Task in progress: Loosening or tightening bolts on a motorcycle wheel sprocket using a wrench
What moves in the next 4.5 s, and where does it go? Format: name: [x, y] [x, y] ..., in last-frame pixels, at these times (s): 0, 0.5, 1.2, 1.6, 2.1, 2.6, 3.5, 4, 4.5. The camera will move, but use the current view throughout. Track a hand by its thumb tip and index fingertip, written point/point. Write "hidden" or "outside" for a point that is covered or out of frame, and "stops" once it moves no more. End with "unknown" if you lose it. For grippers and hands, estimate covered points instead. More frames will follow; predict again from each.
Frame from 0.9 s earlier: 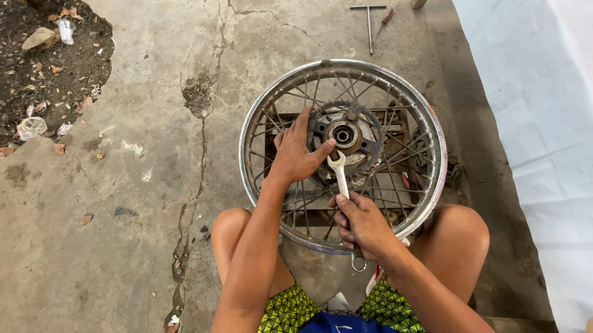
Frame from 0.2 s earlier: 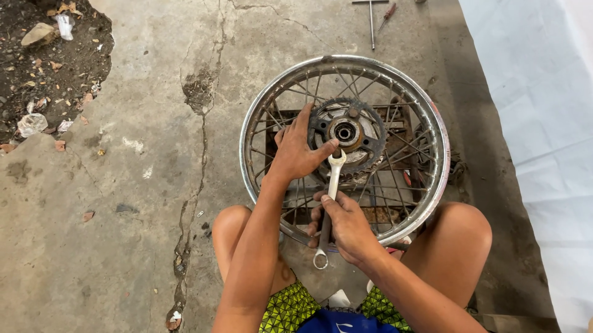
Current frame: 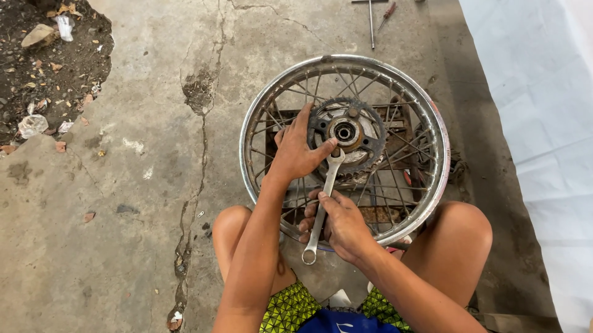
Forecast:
silver combination wrench: [322, 206] [324, 206] [348, 205] [359, 202] [374, 191] [377, 188] [346, 203] [330, 206] [320, 204]
right hand: [323, 192]/[312, 194] [327, 187]/[315, 198] [344, 186]/[336, 199] [353, 185]/[346, 197] [364, 177]/[364, 188] [365, 175]/[369, 186] [345, 193]/[335, 194] [330, 195]/[321, 197] [326, 193]/[312, 197]

